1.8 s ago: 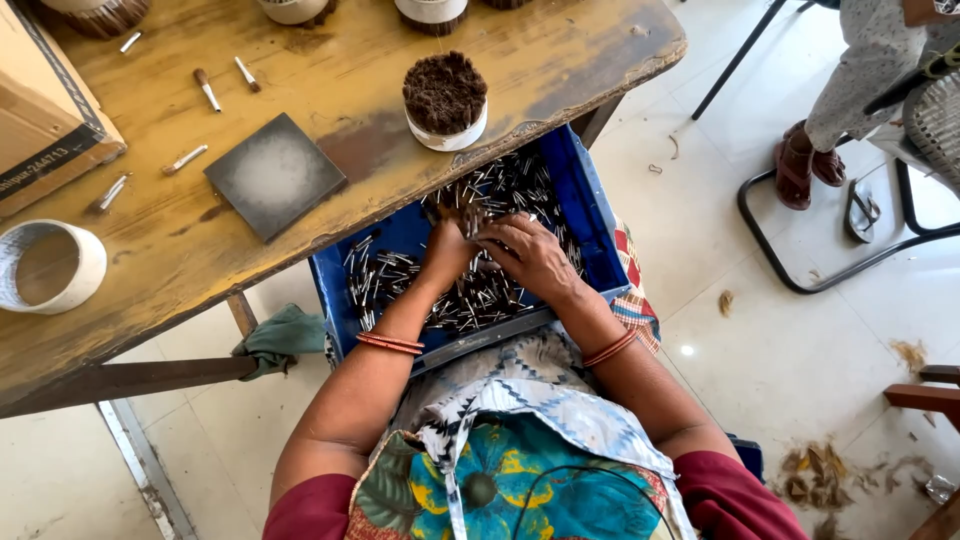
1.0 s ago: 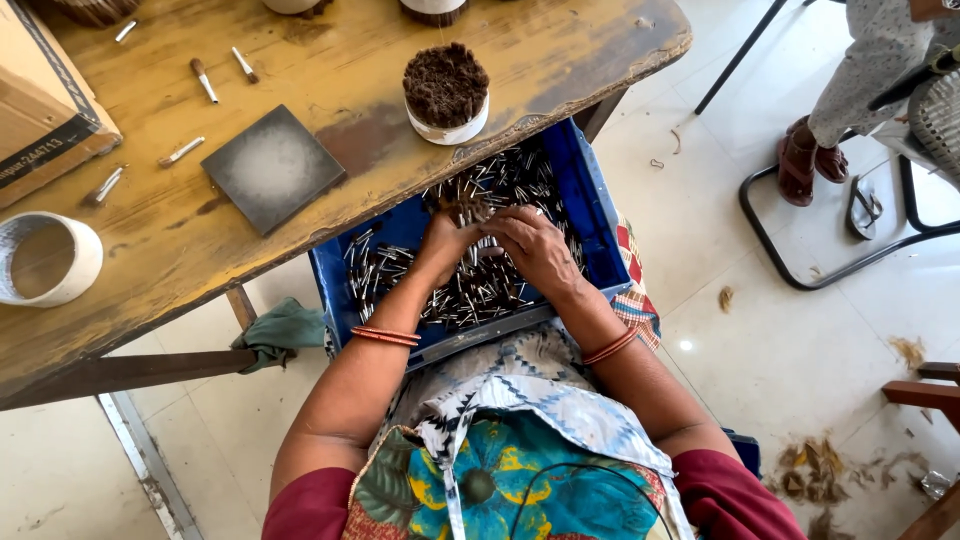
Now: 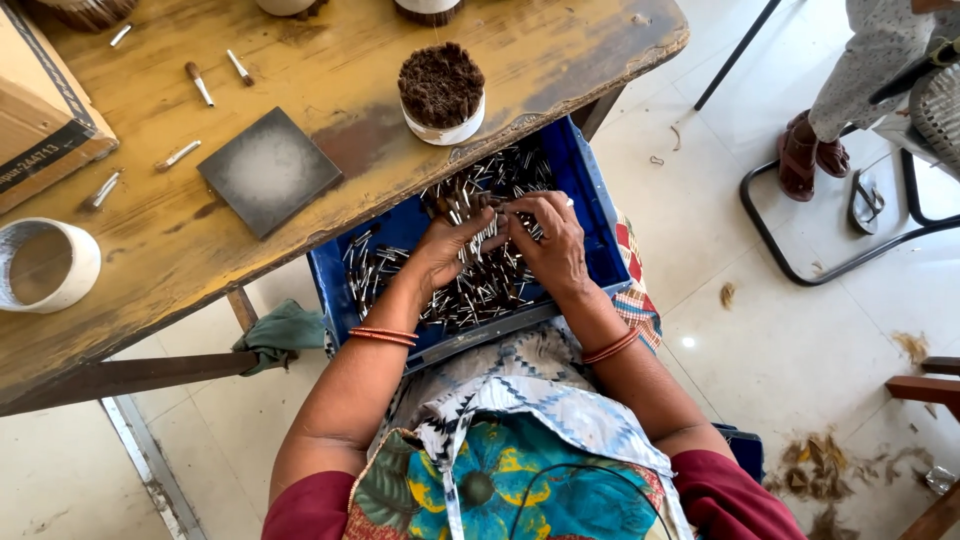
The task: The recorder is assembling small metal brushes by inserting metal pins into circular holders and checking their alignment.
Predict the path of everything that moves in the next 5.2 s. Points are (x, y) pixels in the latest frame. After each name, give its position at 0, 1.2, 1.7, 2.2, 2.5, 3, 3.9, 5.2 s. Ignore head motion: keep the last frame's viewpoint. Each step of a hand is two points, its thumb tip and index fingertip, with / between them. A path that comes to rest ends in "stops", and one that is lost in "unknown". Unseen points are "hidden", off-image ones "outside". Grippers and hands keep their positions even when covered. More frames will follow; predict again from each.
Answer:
left hand: (491, 217)/(496, 212) (485, 238)/(489, 215) (483, 211)/(493, 206) (492, 226)/(488, 213) (467, 198)/(475, 198) (480, 202)/(495, 210) (495, 235)/(489, 218) (506, 237)/(508, 222)
right hand: (509, 218)/(514, 204) (482, 243)/(476, 223) (491, 238)/(491, 220) (495, 232)/(490, 222) (490, 243)/(470, 225) (481, 249)/(477, 232) (493, 233)/(487, 214) (503, 218)/(503, 211)

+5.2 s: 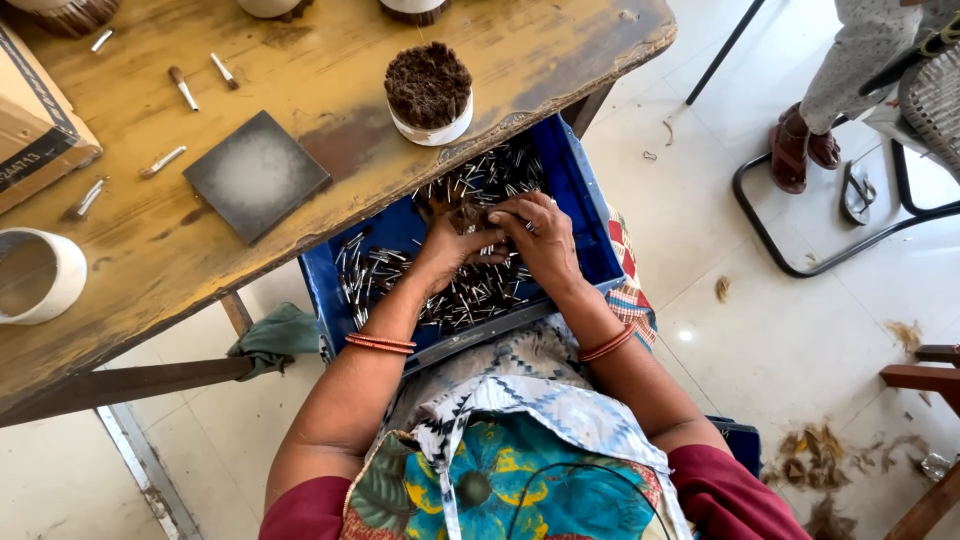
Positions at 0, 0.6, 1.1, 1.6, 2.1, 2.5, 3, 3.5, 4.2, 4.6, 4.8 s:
bunch of small brush tips with metal ferrules: (465, 219) (463, 213) (465, 221) (468, 223) (455, 211) (454, 217) (448, 218) (445, 217) (465, 224) stops
left hand: (501, 235)/(504, 221) (484, 216)/(485, 207) (493, 239)/(488, 221) (489, 230)/(493, 216) (477, 209)/(487, 203) (463, 202)/(472, 197) (491, 243)/(494, 214) (497, 257)/(501, 230) (490, 239)/(484, 219) (493, 240)/(483, 214) (487, 233)/(479, 212)
right hand: (498, 216)/(498, 210) (493, 225)/(493, 203) (491, 227)/(489, 209) (487, 229)/(483, 204) (490, 231)/(491, 217) (474, 253)/(464, 247) (463, 275)/(464, 201) (465, 273)/(456, 212) (482, 241)/(478, 227) (487, 232)/(484, 215) (482, 248)/(476, 235)

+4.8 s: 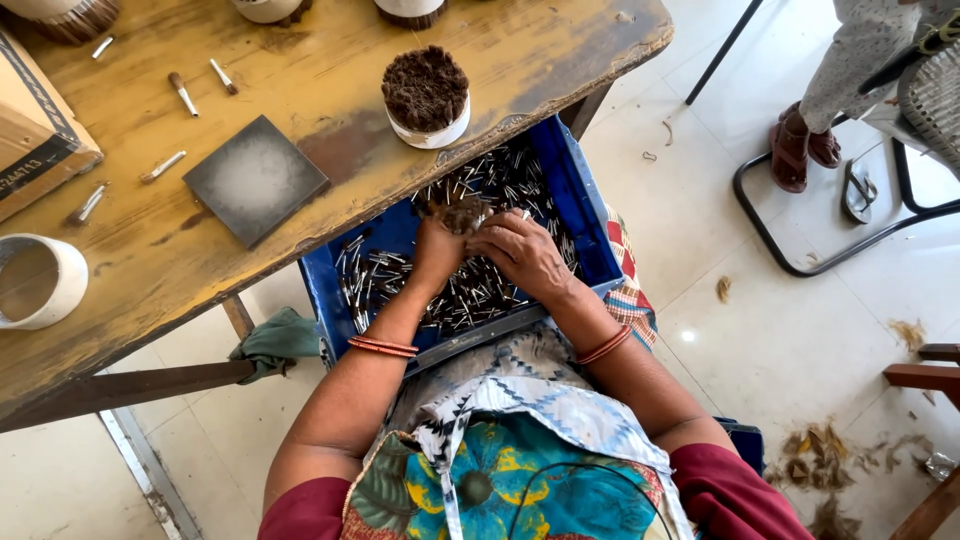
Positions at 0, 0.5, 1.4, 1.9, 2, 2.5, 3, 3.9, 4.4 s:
bunch of small brush tips with metal ferrules: (463, 218) (459, 213) (468, 219) (469, 218) (463, 215) (444, 218) (459, 217) (479, 219) (551, 96)
left hand: (486, 233)/(478, 212) (483, 219)/(486, 209) (481, 231)/(482, 212) (476, 231)/(479, 221) (478, 229)/(479, 211) (495, 247)/(499, 225) (482, 229)/(474, 214) (488, 232)/(485, 215) (558, 81)/(537, 77)
right hand: (481, 248)/(475, 235) (485, 238)/(483, 223) (476, 255)/(465, 232) (471, 254)/(467, 238) (475, 255)/(473, 236) (466, 271)/(463, 203) (473, 259)/(476, 196) (490, 222)/(491, 205) (477, 222)/(473, 205)

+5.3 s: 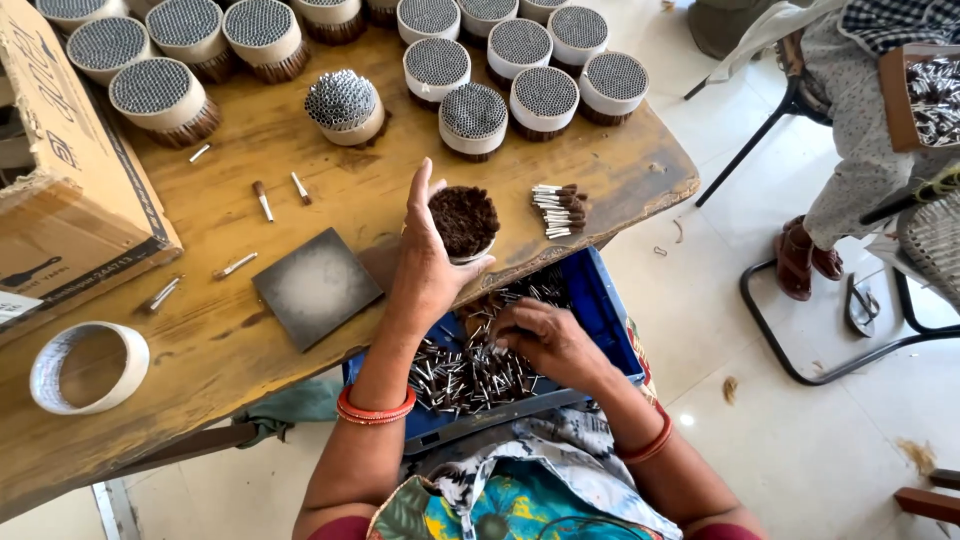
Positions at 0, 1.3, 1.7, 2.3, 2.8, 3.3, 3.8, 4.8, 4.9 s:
white ring holder packed with brown bristle tips: (462, 225) (477, 229) (468, 225) (450, 228) (463, 219) (461, 220) (476, 214) (436, 234) (424, 240)
left hand: (493, 262)/(420, 163) (513, 276)/(440, 163) (507, 255)/(412, 157) (492, 261)/(402, 161) (494, 256)/(395, 162) (500, 257)/(413, 165) (520, 232)/(465, 161) (435, 203)/(438, 199) (400, 199)/(414, 198)
right hand: (499, 344)/(497, 336) (503, 259)/(484, 245) (465, 286)/(457, 180) (438, 281)/(426, 174) (477, 217)/(497, 121) (468, 246)/(462, 183) (509, 330)/(502, 312) (508, 348)/(501, 336) (508, 347)/(500, 335)

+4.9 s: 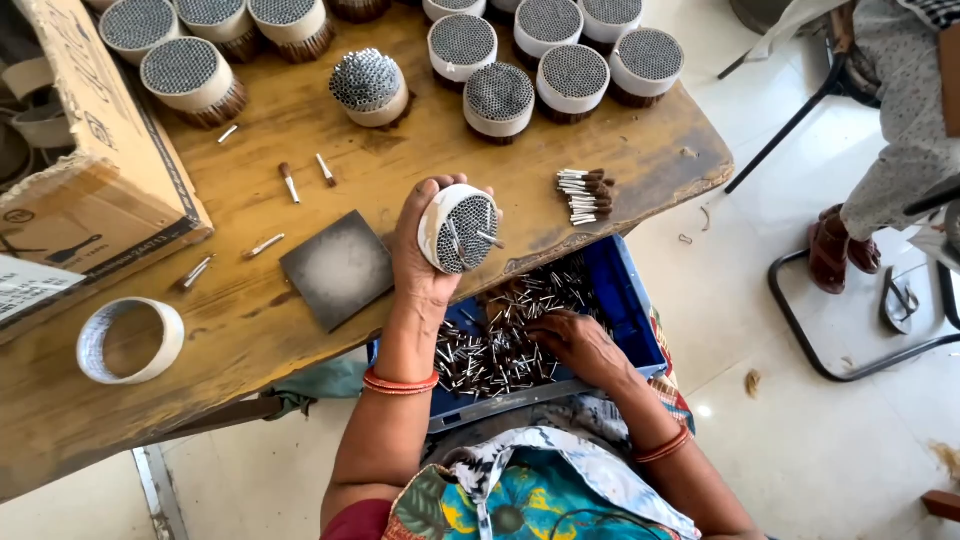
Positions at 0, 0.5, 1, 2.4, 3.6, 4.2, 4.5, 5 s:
single brush tip with metal ferrule: (489, 239) (494, 243) hidden (498, 240) (503, 236) (553, 210) stops
right hand: (536, 338)/(528, 326) (513, 261)/(516, 237) (598, 207)/(595, 185) (506, 252)/(511, 233) (509, 264)/(519, 248) (483, 293)/(464, 259) (491, 269)/(487, 243) (520, 238)/(527, 223)

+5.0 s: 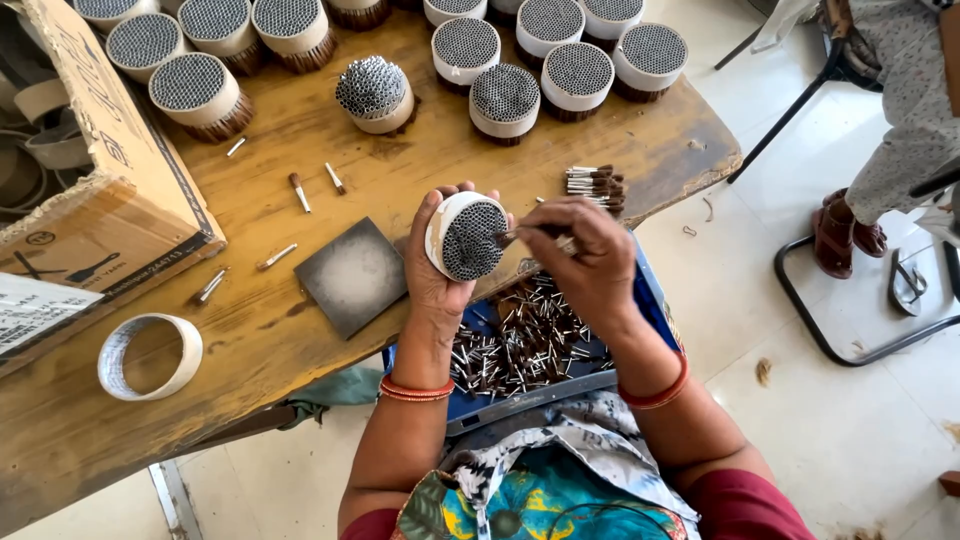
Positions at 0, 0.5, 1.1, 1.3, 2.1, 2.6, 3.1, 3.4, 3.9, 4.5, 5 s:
white ring holder packed with brown bristle tips: (466, 235) (481, 214) (463, 222) (463, 222) (463, 222) (463, 222) (463, 222) (463, 222) (463, 222) (467, 218) (480, 221)
left hand: (430, 196)/(451, 192) (507, 192)/(493, 186) (538, 212)/(541, 204) (535, 213)/(536, 205) (546, 155)/(541, 126) (532, 162)/(535, 125) (541, 167)/(550, 126) (608, 198)/(570, 142) (586, 203)/(578, 191) (506, 236)/(452, 170) (516, 257)/(439, 160)
right hand: (522, 235)/(528, 220) (617, 210)/(610, 198) (607, 223)/(597, 211) (613, 219)/(601, 206) (677, 172)/(639, 139) (590, 226)/(582, 192) (597, 214)/(588, 197) (611, 191)/(606, 175) (602, 216)/(598, 179) (561, 230)/(545, 220) (546, 254)/(508, 249)

